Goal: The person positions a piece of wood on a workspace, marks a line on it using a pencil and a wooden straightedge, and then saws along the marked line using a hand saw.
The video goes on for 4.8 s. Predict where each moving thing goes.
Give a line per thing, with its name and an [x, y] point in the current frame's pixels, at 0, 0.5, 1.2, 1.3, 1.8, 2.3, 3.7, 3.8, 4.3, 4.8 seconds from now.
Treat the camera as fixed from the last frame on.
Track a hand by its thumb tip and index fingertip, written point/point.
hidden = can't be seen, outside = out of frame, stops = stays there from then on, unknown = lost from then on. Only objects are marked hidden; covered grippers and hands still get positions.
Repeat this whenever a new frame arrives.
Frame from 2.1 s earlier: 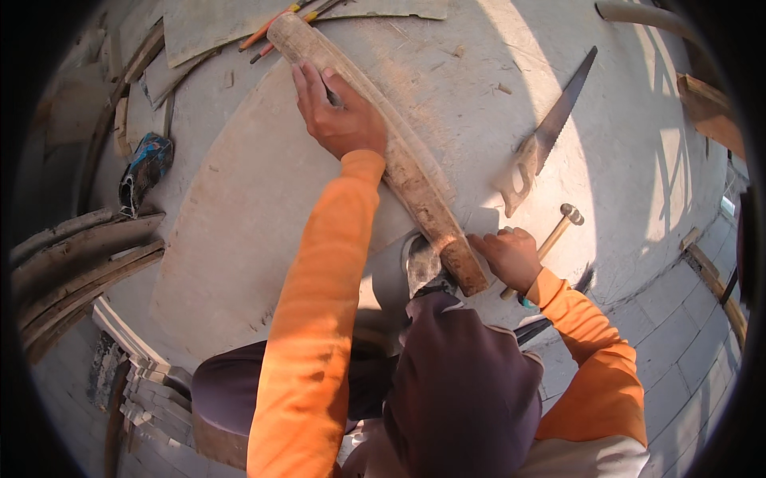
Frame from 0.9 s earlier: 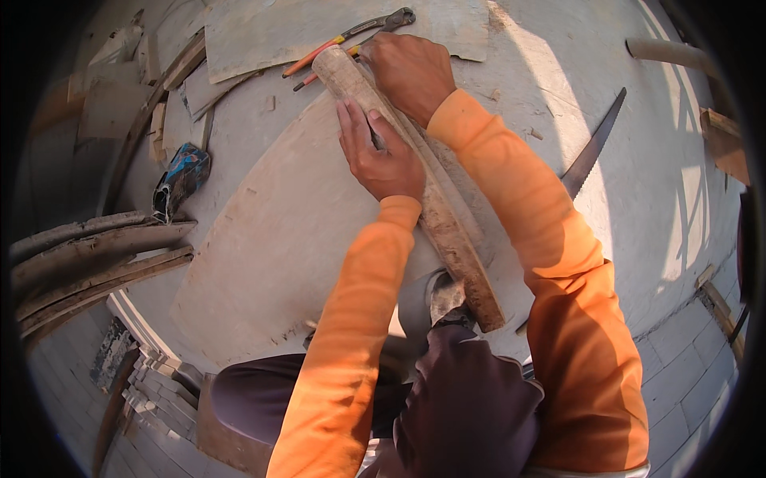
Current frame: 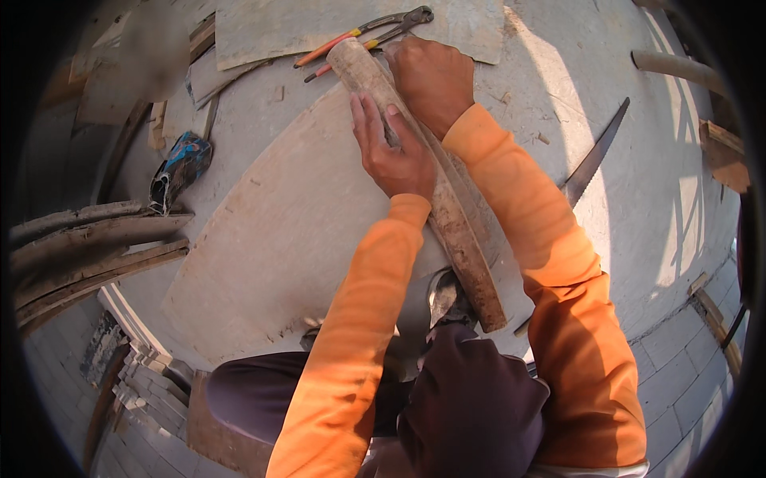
curved wooden straightedge: [436, 177] [443, 176] [441, 177] [438, 176] [445, 194] [421, 216] [632, 278] [626, 292] stops
thin marking pencil: hidden hidden hidden hidden [539, 173] [608, 228] stops
large plywood board: [302, 227] [302, 227] [302, 227] [302, 227] [302, 227] [302, 227] [293, 202] [268, 198] [182, 197] [187, 199]
short grey wooden plank: hidden hidden hidden hidden hidden hidden [480, 271] [480, 271] [417, 169] [419, 166]
left hand: [392, 109]/[363, 97] [388, 110]/[361, 96] [386, 110]/[363, 97] [385, 111]/[362, 97] [410, 106]/[360, 94] [379, 135]/[329, 116] [213, 149]/[188, 165] [153, 158]/[141, 181] [74, 209]/[67, 236] [100, 189]/[86, 227]
right hand: [399, 71]/[404, 69] [394, 71]/[398, 73] [394, 76]/[398, 76] [395, 86]/[400, 83] [547, 193]/[548, 183] [453, 305]/[482, 264] [586, 290]/[614, 296] [567, 267]/[595, 262] [430, 205]/[455, 171] [444, 220]/[464, 186]

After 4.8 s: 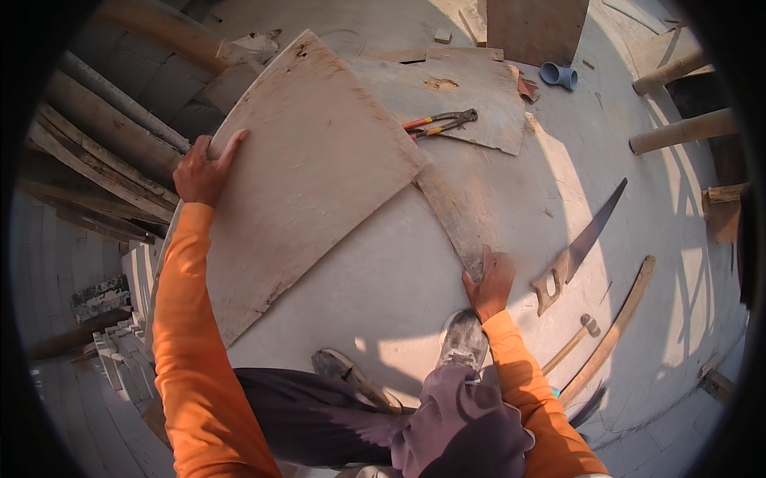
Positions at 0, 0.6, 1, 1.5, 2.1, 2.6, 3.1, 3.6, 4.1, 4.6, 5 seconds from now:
large plywood board: [293, 179] [292, 175] [313, 209] [306, 235] [267, 214] [264, 216] [263, 210] [266, 210] stops
short grey wooden plank: [452, 215] [447, 213] [508, 210] [505, 223] stops
hand saw with wooden handle: [579, 250] [579, 250] [579, 250] [579, 250] [579, 250] [579, 250] [577, 252] [592, 257] [464, 179] [366, 163] [364, 162]
left hand: [242, 134]/[209, 152] [240, 133]/[207, 144] [296, 164]/[257, 174] [288, 223]/[252, 222] [247, 194]/[216, 189] [303, 150]/[275, 120] [299, 138]/[276, 102] [298, 131]/[277, 93] [297, 134]/[296, 80] stops
right hand: [465, 275]/[484, 247] [454, 270]/[477, 244] [483, 214]/[523, 190] [381, 209]/[404, 191] [332, 180]/[355, 165] [428, 197]/[457, 166] [522, 295]/[547, 279] [562, 283]/[570, 280] [477, 257]/[496, 229] [390, 224]/[397, 200] [387, 225]/[395, 202]

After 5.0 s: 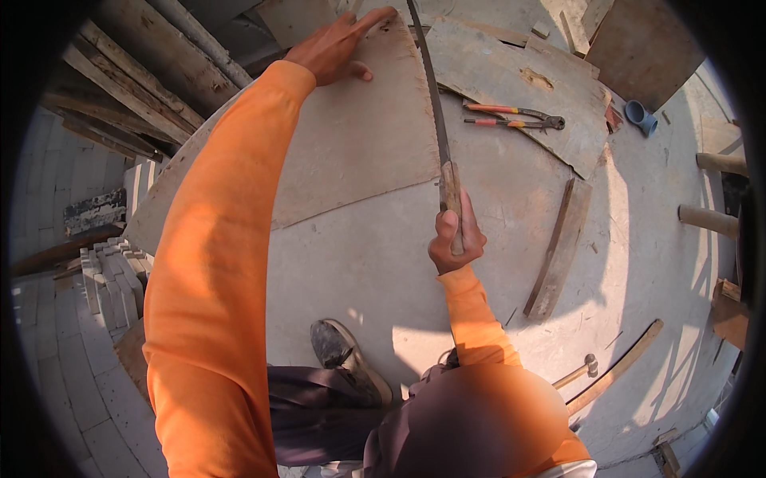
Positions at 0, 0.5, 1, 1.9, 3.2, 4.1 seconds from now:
hand saw with wooden handle: [440, 134] [439, 141] [448, 153] [448, 160] [434, 166] [439, 173]
right hand: [447, 212]/[462, 189] [443, 218]/[457, 194] [451, 232]/[466, 209] [453, 243]/[467, 220] [432, 253]/[450, 228] [437, 261]/[454, 234]

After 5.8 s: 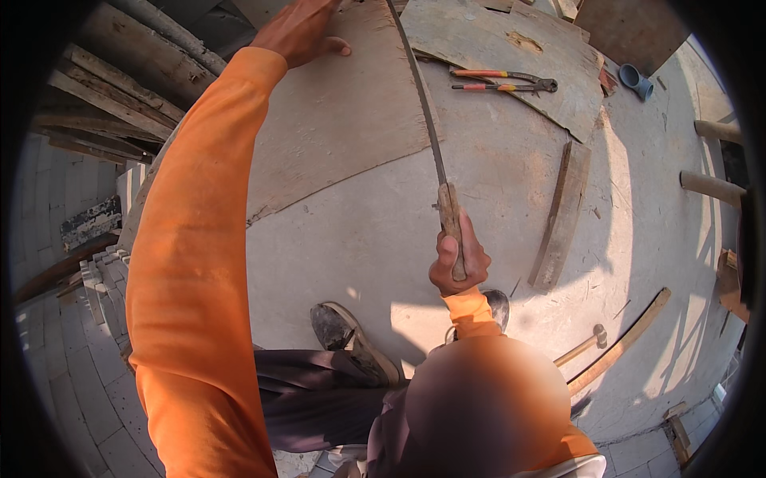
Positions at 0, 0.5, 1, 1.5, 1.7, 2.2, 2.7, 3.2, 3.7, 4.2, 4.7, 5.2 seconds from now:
hand saw with wooden handle: [434, 141] [434, 142] [435, 142] [437, 145] [435, 143] [435, 135] [437, 136] [436, 141] [435, 146] [421, 106] [417, 94] [425, 91]
right hand: [442, 236]/[459, 208] [446, 240]/[464, 206] [448, 240]/[464, 208] [449, 245]/[466, 211] [450, 242]/[466, 210] [452, 232]/[471, 205] [453, 226]/[472, 197] [451, 239]/[468, 210] [446, 246]/[463, 216] [435, 219]/[456, 183] [433, 200]/[452, 163] [433, 184]/[454, 150]

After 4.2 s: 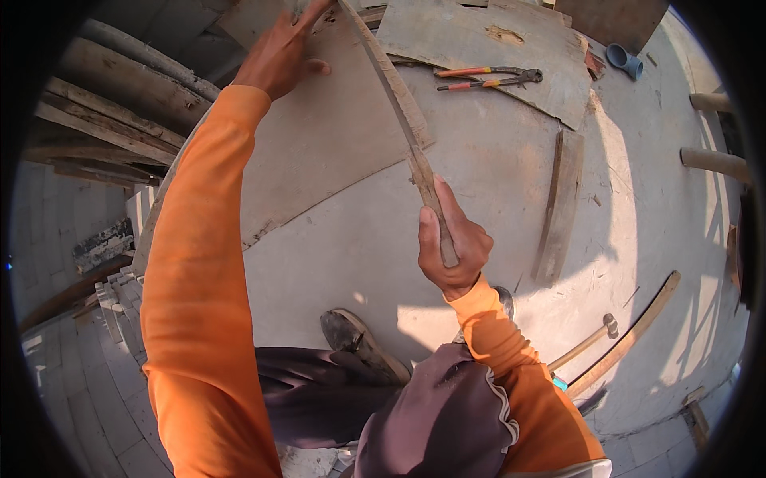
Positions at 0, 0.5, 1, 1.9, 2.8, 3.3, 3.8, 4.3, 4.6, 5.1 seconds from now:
hand saw with wooden handle: [400, 114] [394, 103] [400, 99] [378, 55] [422, 125] [421, 136] [404, 106] [391, 105] [380, 63] [430, 127]
left hand: [320, 68]/outside [317, 69]/outside [322, 64]/[322, 2] [354, 46]/[331, 9] [344, 42]/outside stops
right hand: [425, 221]/[441, 185] [420, 204]/[434, 167] [418, 188]/[434, 154] [406, 124]/[419, 91] [447, 222]/[463, 195] [444, 232]/[460, 201] [428, 196]/[442, 163] [415, 185]/[430, 152] [403, 142]/[415, 108] [447, 221]/[462, 193]

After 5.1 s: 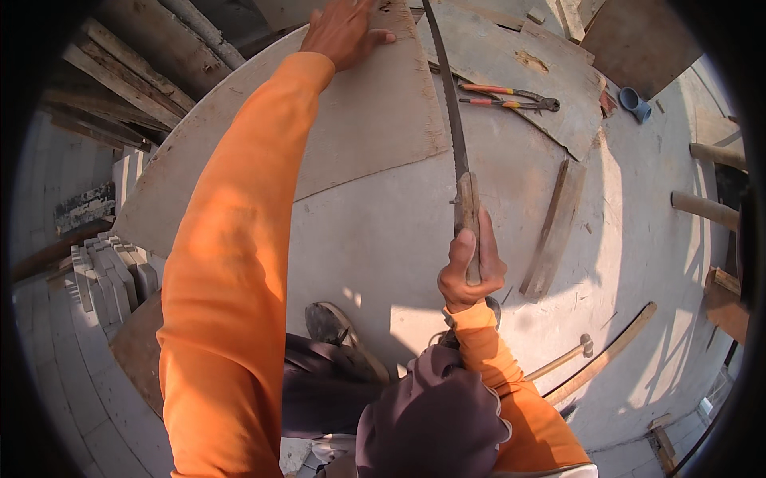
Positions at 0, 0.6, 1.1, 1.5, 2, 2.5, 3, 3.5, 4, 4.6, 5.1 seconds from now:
hand saw with wooden handle: [458, 137] [447, 147] [439, 132] [437, 96] [432, 80] [437, 129] [435, 86] [455, 141] [453, 133] [451, 158] [461, 151]
left hand: [381, 35]/outside [380, 36]/outside [380, 36]/outside [383, 41]/outside [384, 41]/outside [379, 39]/outside [388, 39]/[383, 5] stops
right hand: [461, 229]/[477, 205] [453, 242]/[473, 214] [447, 218]/[468, 190] [447, 180]/[466, 149] [439, 167]/[460, 131] [444, 202]/[465, 173] [437, 163]/[459, 129] [457, 237]/[477, 211] [458, 228]/[481, 201] [457, 251]/[477, 224] [465, 247]/[482, 223]

